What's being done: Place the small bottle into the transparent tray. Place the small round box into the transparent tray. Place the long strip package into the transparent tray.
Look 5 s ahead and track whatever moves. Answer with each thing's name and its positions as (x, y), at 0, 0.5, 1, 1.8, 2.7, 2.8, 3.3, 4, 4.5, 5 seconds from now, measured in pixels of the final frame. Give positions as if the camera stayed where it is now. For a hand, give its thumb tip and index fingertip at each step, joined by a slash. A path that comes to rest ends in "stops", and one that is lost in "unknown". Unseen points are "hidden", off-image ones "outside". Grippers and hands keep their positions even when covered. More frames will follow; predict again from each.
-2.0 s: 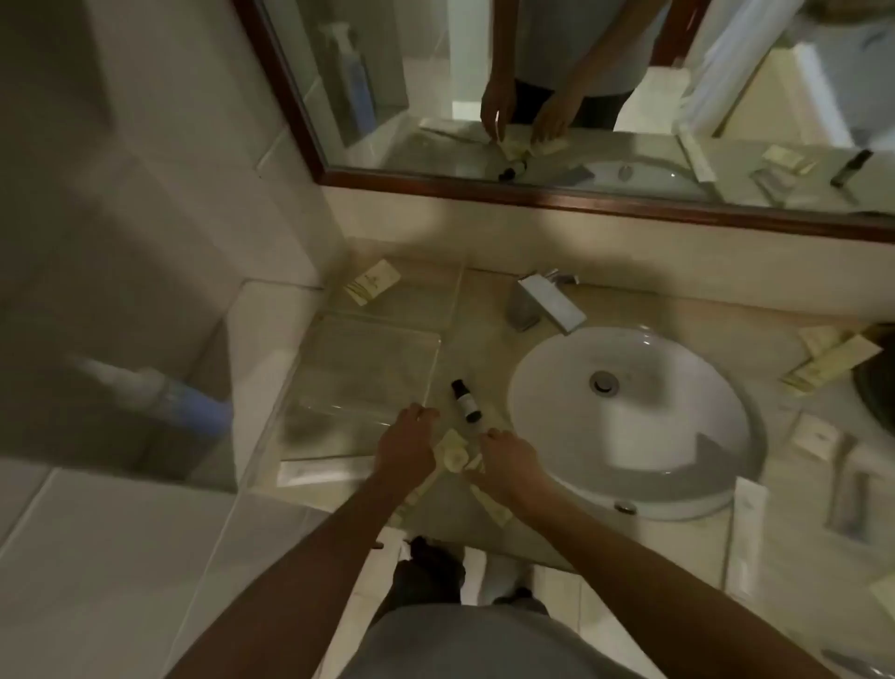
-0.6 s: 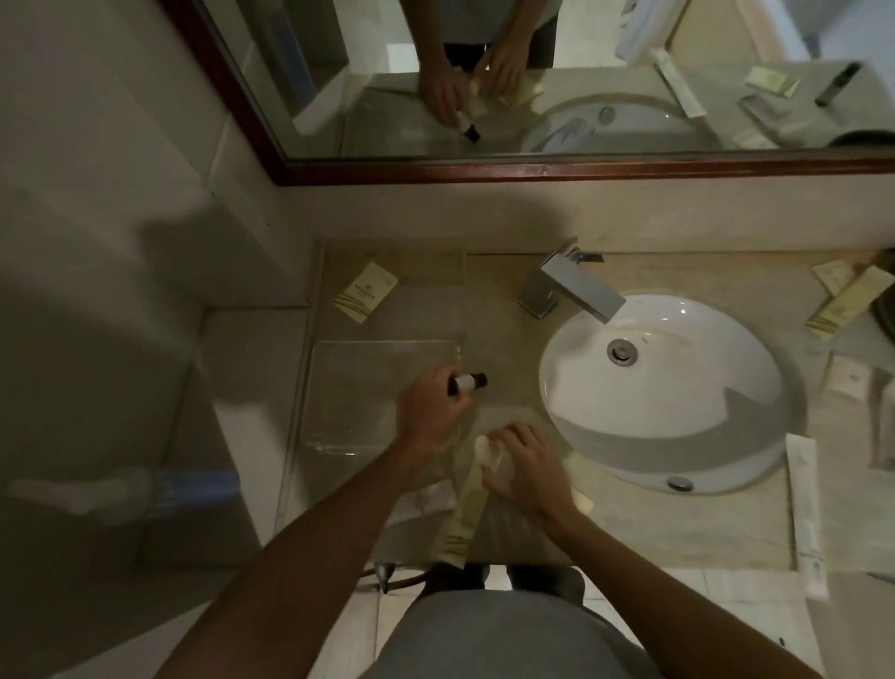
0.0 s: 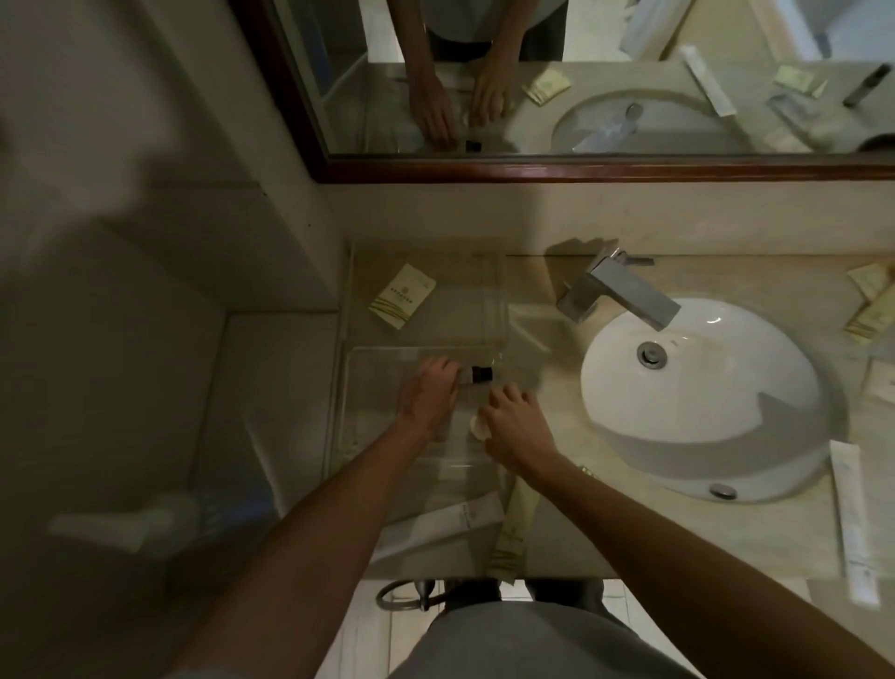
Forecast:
long yellow strip package: (516, 525) (516, 525) (519, 513) (481, 430) (413, 427) (418, 426) (409, 429) stops
left hand: (453, 389)/(457, 374) (459, 378)/(459, 356) (523, 501)/(507, 495) (469, 454)/(480, 424) (387, 454)/(404, 426) (393, 447)/(412, 417) (694, 476)/(715, 443) outside outside (879, 513)/(887, 474)
right hand: (487, 440)/(483, 413) (479, 429)/(485, 413) (567, 493)/(545, 478) (569, 466)/(548, 449) (576, 467)/(558, 449) (600, 473)/(582, 454) (806, 503)/(789, 478) outside outside (894, 381)/outside

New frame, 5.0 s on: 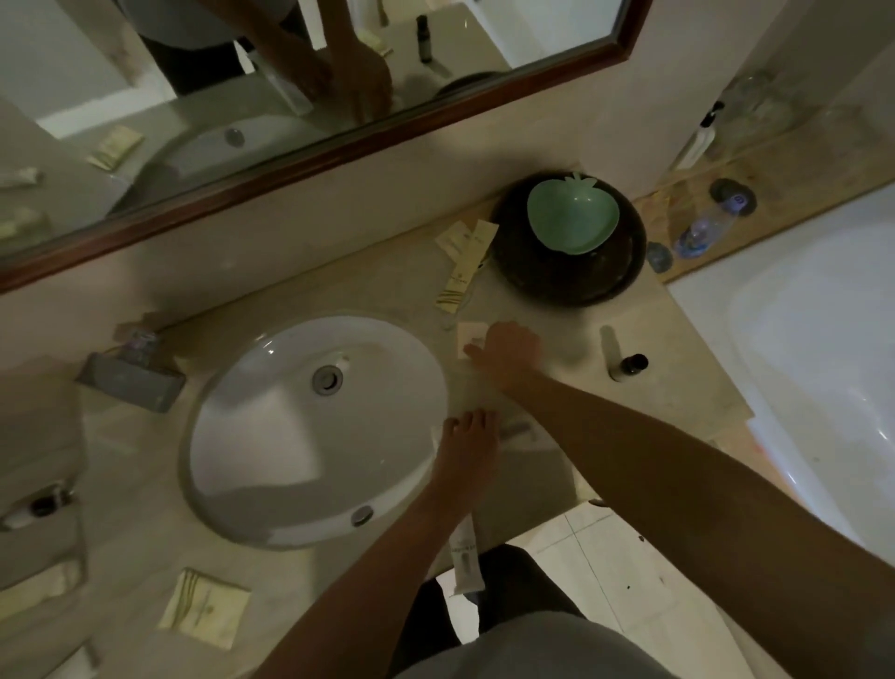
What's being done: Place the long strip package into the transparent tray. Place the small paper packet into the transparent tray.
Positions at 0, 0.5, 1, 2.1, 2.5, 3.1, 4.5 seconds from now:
razor in translucent wrapper: (512, 431) (451, 453) (118, 543) outside outside outside outside
small square cream packet: (473, 339) (479, 353) (232, 467) outside outside hidden outside
long yellow strip package: (467, 265) (467, 265) (467, 265) (467, 265) (467, 265) (467, 265) (45, 539)
small round cream box: (520, 338) (520, 338) (520, 338) (520, 338) (520, 338) (520, 338) (193, 504)
left hand: (481, 481)/(484, 437) (420, 475)/(422, 449) (89, 583)/(82, 557) outside outside (246, 451)/(263, 409) (52, 557)/(70, 522)
right hand: (471, 341)/(495, 337) (495, 351)/(463, 335) (251, 483)/(224, 448) outside outside (316, 455)/(315, 440) (169, 528)/(166, 499)

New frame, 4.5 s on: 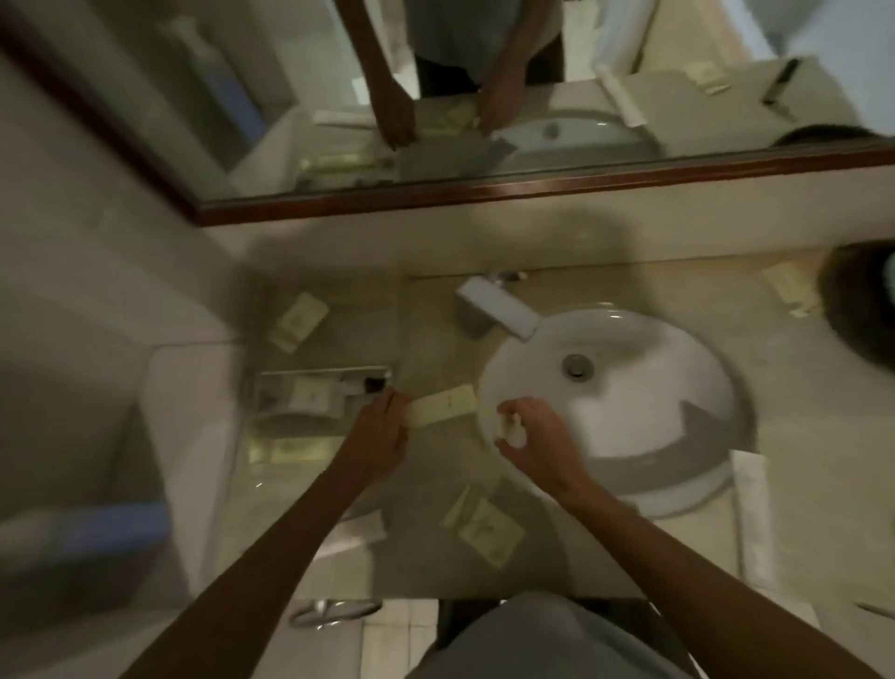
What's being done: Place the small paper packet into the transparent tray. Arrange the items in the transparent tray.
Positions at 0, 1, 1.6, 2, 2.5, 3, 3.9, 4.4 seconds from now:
long yellow strip package: (427, 410) (275, 431) (282, 437) stops
small round cream box: (513, 431) (365, 418) stops
small yellow striped paper packet: (298, 322) (298, 322) (298, 322) (319, 314) (433, 461) (426, 444) (415, 414) (415, 414)
small yellow striped paper packet: (484, 526) (484, 526) (475, 517) (474, 529) (465, 494) (444, 465) (295, 432) (289, 442)
left hand: (404, 427)/(408, 405) (271, 449)/(289, 420) (303, 377)/(290, 356) (323, 335)/(297, 318) (423, 482)/(424, 430) (428, 491)/(428, 427) (303, 459)/(289, 406) (284, 461)/(296, 414)
right hand: (497, 444)/(500, 417) (366, 427)/(365, 418) (445, 516)/(461, 490) (453, 553)/(479, 518) (454, 523)/(462, 475) (432, 509)/(451, 436) (424, 488)/(430, 446) (454, 516)/(457, 479)

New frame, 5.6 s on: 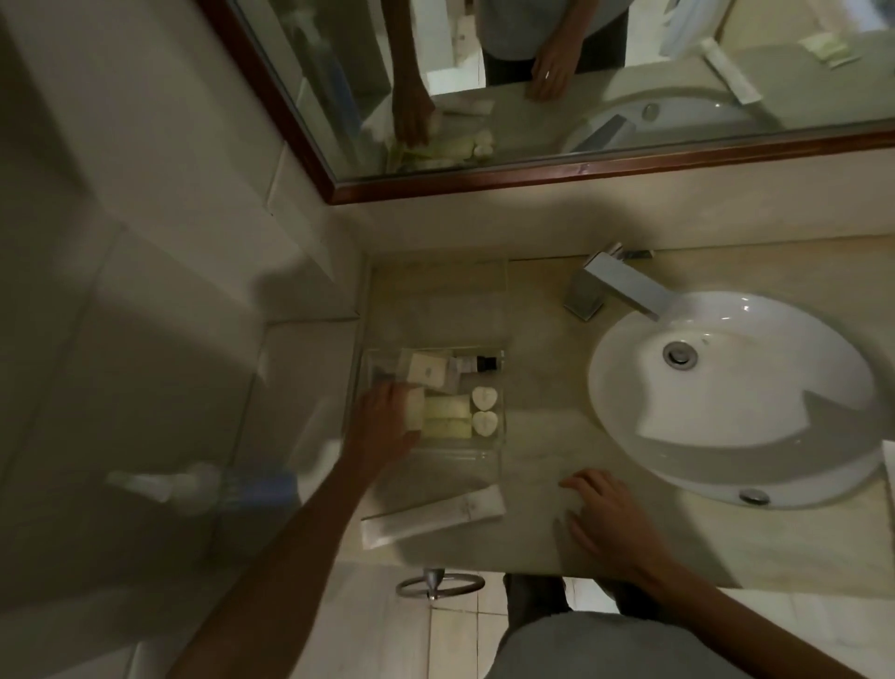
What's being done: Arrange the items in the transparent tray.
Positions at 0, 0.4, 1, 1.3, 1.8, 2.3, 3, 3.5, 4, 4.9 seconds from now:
small yellow striped paper packet: (407, 409) (400, 415) (386, 417) stops
left hand: (419, 439)/(407, 390) (383, 440)/(387, 408) (539, 438)/(533, 391) (880, 468)/(894, 413) outside outside outside outside outside outside
right hand: (572, 520)/(566, 492) (553, 501)/(543, 480) (640, 467)/(658, 425) outside outside outside outside outside outside outside

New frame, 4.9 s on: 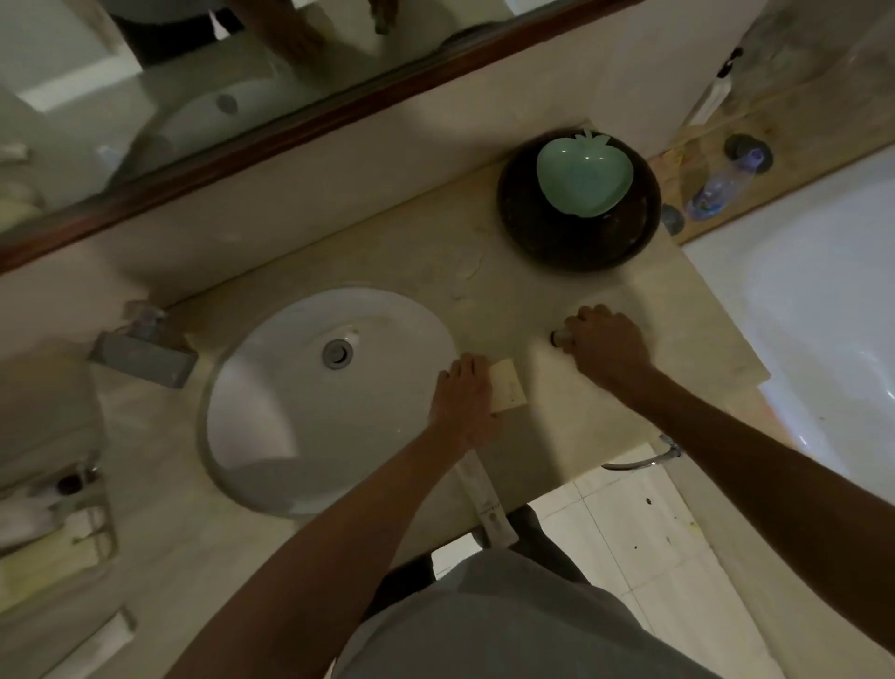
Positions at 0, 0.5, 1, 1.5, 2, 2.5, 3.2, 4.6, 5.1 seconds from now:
small yellow striped paper packet: (501, 389) (193, 473) (5, 568) (41, 558) (57, 559) (53, 560) (45, 563) (43, 576) (43, 576)
small yellow striped paper packet: (502, 379) (191, 464) (2, 560) (35, 552) (49, 556) (41, 560) (26, 567) (40, 573) (40, 573)
small dark bottle with white label: (565, 339) (242, 435) (38, 510) (51, 511) (55, 514) stops
long white strip package: (91, 650) (91, 650) (91, 650) (91, 650) (91, 650) (91, 650) (91, 650) (16, 555) (10, 559)
left hand: (495, 413)/(480, 369) (193, 508)/(166, 460) outside (22, 596)/(14, 543) (39, 590)/(31, 538) (26, 590)/(11, 552) (3, 564)/outside outside (49, 573)/(12, 525)
right hand: (575, 345)/(572, 338) (236, 447)/(245, 431) (42, 528)/(27, 508) (47, 527)/(38, 507) (36, 527)/(43, 504) (67, 532)/(50, 520) (46, 586)/(36, 549) (23, 546)/(45, 511) (63, 562)/(56, 509)

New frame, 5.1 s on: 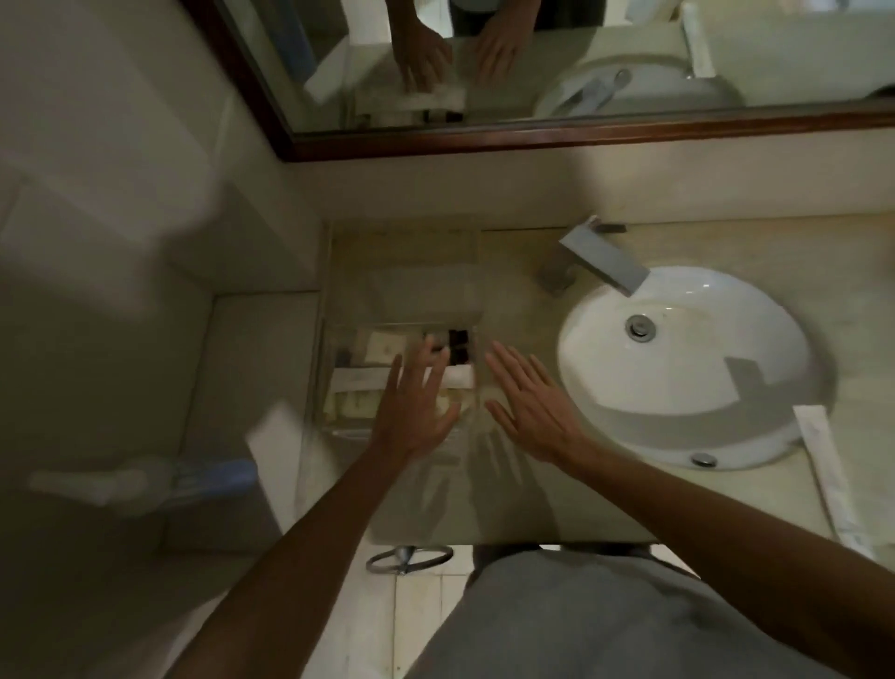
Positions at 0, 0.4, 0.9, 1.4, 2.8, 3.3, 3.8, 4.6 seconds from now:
long white strip package: (834, 479) (834, 479) (830, 489) (797, 480) (401, 401) stops
left hand: (458, 402)/(444, 350) (726, 450)/(738, 398) (800, 474)/(785, 451) (764, 473)/(788, 438) (371, 411)/(379, 390) (392, 397)/(381, 355) (399, 398)/(373, 354) (388, 439)/(336, 364)
right hand: (487, 397)/(490, 352) (788, 472)/(811, 438) (860, 503)/(849, 518) (807, 512)/(821, 483) (427, 413)/(435, 388) (421, 389)/(430, 347) (420, 390)/(446, 348) (435, 431)/(472, 352)

